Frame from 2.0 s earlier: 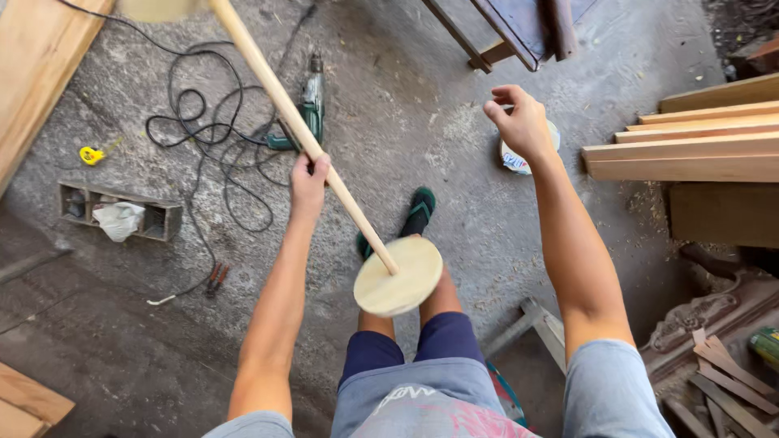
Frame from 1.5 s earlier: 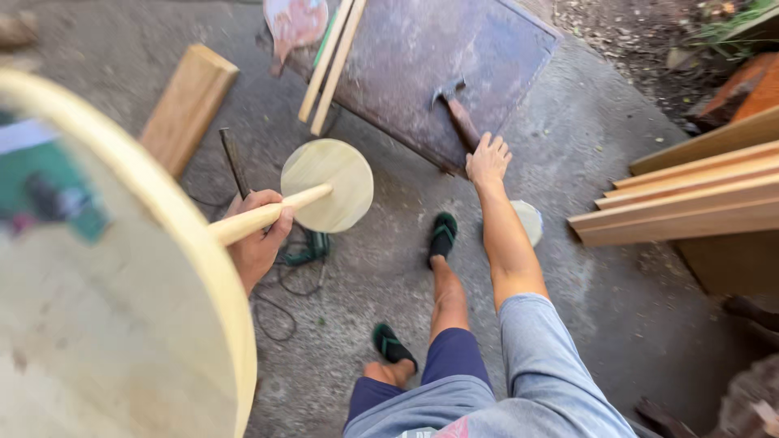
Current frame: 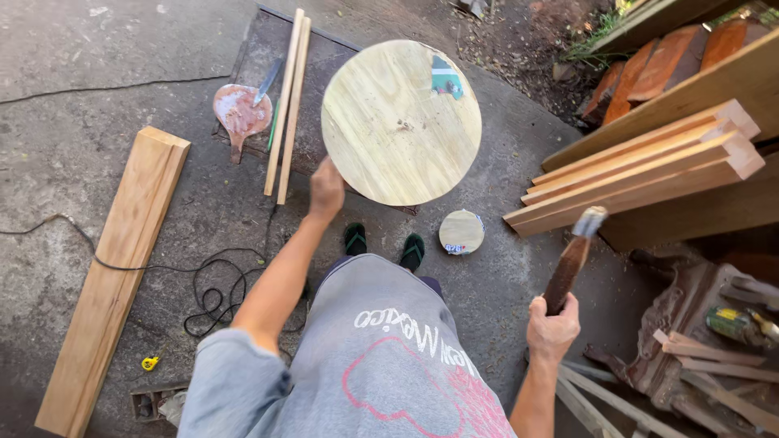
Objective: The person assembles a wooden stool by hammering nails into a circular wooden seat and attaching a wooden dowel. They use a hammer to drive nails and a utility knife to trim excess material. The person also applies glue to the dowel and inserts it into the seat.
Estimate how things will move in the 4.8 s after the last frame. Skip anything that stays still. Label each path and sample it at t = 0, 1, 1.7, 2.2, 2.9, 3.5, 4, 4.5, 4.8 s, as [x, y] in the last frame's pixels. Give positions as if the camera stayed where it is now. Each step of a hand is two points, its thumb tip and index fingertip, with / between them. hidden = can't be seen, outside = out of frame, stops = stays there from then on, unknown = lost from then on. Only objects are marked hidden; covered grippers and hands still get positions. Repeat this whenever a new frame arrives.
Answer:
claw hammer with wooden handle: [570, 264] [583, 196] [564, 164] [555, 163] [518, 161] [563, 164] [645, 205] [568, 154] [563, 162]
metal nail punch: hidden [401, 94] [416, 89] [419, 98] [417, 108] [416, 104] [398, 122] [408, 96] [408, 93]
left hand: [336, 160]/[332, 143] [416, 111]/[413, 101] [422, 117]/[414, 105] [423, 120]/[416, 110] [420, 122]/[414, 111] [418, 120]/[412, 111] [418, 122]/[410, 110] [415, 114]/[409, 106] [417, 115]/[412, 106]
right hand: [541, 295]/[554, 291] [570, 288]/[576, 267] [551, 261]/[574, 241] [547, 263]/[576, 229] [538, 264]/[571, 219] [560, 275]/[591, 243] [550, 246]/[585, 208] [565, 236]/[592, 234] [561, 252]/[592, 241]

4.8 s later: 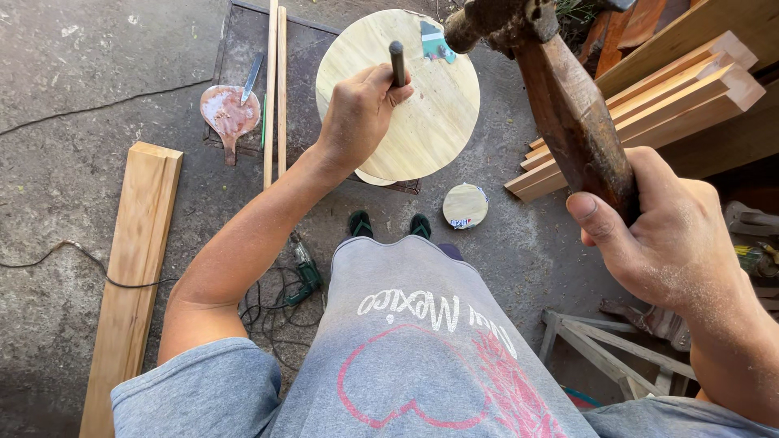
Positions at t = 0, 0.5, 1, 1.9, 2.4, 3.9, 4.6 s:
claw hammer with wooden handle: [570, 107] [512, 125] [565, 126] [515, 120] [521, 138] [542, 203] [334, 133]
metal nail punch: [398, 66] [410, 84] [390, 57] [401, 77] [401, 77] [257, 142] [316, 194]
left hand: [410, 88]/[404, 80] [411, 94]/[402, 86] [405, 83]/[399, 72] [408, 90]/[399, 83] [408, 89]/[398, 81] [283, 160]/[285, 164] [322, 204]/[323, 208]
right hand: [574, 203]/[603, 189] [531, 203]/[568, 181] [568, 219]/[606, 186] [536, 215]/[566, 183] [533, 215]/[564, 188] [529, 233]/[531, 239] [339, 160]/[353, 152]

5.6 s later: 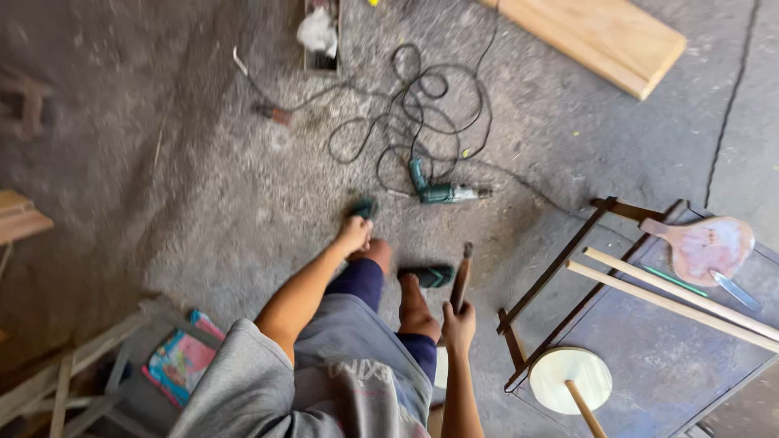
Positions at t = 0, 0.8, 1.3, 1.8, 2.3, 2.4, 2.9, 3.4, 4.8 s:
claw hammer with wooden handle: [461, 277] [341, 105] [323, 67] [323, 67] [323, 67] [323, 67] [323, 67] [323, 67] hidden
metal nail punch: [366, 212] [332, 84] hidden hidden hidden hidden hidden hidden hidden
blue utility knife: [734, 290] [734, 290] [734, 290] [734, 290] [734, 290] [734, 290] [734, 290] [718, 275] [575, 343]
left hand: [374, 221]/[372, 234] [331, 97]/[328, 107] [252, 191]/[250, 195] [354, 192]/[356, 190] [572, 366]/[553, 369] [585, 377]/[564, 377] [510, 309]/[509, 296] [557, 219]/[570, 205] [651, 280]/[690, 274]
right hand: [448, 302]/[460, 302] [349, 136]/[361, 128] [322, 105]/[339, 92] [414, 293]/[428, 295] outside outside [576, 373]/[574, 369] [729, 283]/[736, 274] [555, 351]/[565, 349]

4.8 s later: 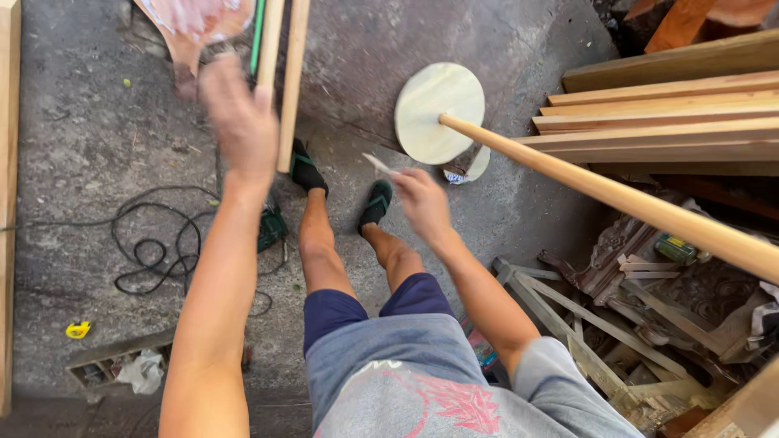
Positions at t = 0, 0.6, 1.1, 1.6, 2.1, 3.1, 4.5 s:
wooden stool with two discs and a dowel: [584, 183] [516, 196] [550, 173] [562, 178] [542, 184] [554, 180] [537, 180]
blue utility knife: [385, 169] [424, 151] [452, 138] [453, 150] [450, 143] [448, 136] [439, 140]
left hand: [271, 92]/[237, 55] [502, 160]/[519, 131] [494, 153]/[504, 140] [502, 158]/[517, 139] [494, 161]/[497, 146] [503, 157]/[505, 142] [494, 158]/[493, 139]
right hand: [400, 185]/[395, 173] [463, 157]/[459, 146] [443, 155]/[446, 142] [449, 163]/[449, 148] [444, 159]/[447, 143] [440, 151]/[444, 136] [427, 156]/[436, 142]

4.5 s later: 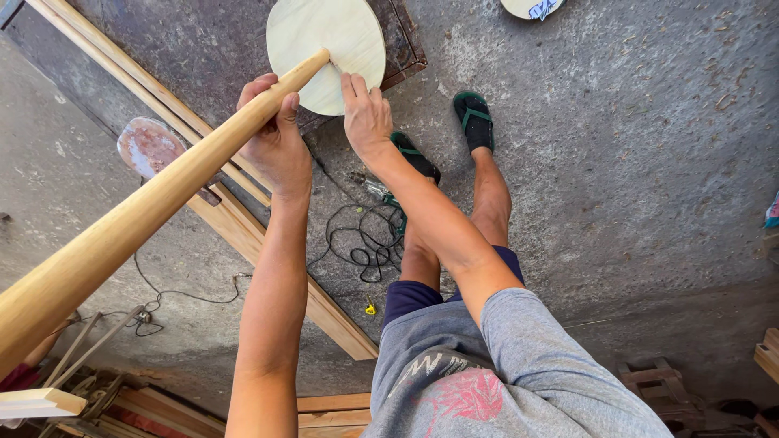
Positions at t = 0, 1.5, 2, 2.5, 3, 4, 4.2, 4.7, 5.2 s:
wooden stool with two discs and a dowel: [207, 156] [228, 161] [214, 145] [215, 151] [217, 151] [209, 161] [213, 154] [211, 159] [214, 162]
blue utility knife: [341, 73] hidden [352, 66] [351, 79] [347, 83] [343, 91] [348, 80] [343, 94] [342, 82]
left hand: [291, 96]/[269, 81] [303, 107]/[279, 83] [300, 102]/[282, 87] [303, 103]/[284, 88] [306, 105]/[287, 75] [295, 111]/[277, 93] stops
right hand: [352, 95]/[349, 71] [367, 104]/[361, 86] [364, 81]/[358, 64] [361, 98]/[358, 80] [366, 87]/[360, 74] [363, 103]/[357, 89] [365, 106]/[360, 86] [362, 110]/[354, 92] unknown

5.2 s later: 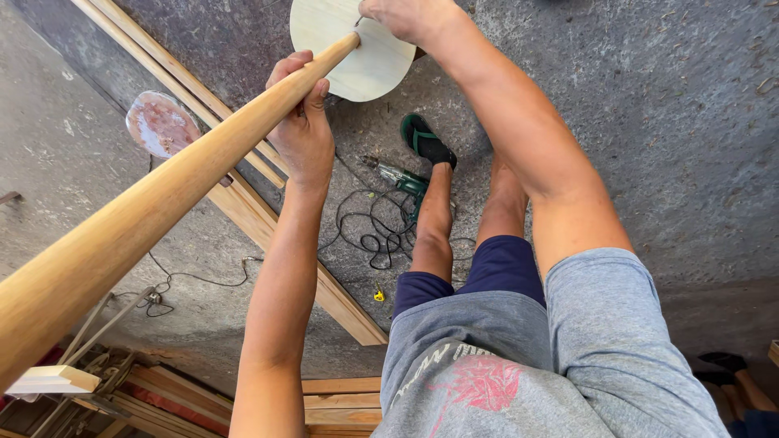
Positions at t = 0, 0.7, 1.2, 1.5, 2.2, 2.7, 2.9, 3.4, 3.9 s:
wooden stool with two discs and a dowel: [231, 134] [231, 136] [229, 129] [232, 127] [224, 104] [219, 105] [244, 85] [209, 57] [34, 210]
blue utility knife: [365, 52] [366, 33] [371, 50] [373, 50] [377, 48] [373, 62] [458, 99] [617, 136] [660, 86]
left hand: [321, 81]/[302, 61] [324, 81]/[304, 62] [322, 79]/[305, 60] [325, 78]/[301, 49] [309, 76]/[291, 57] [283, 84]/[277, 55] [259, 45]/[321, 53] outside outside/[37, 179]

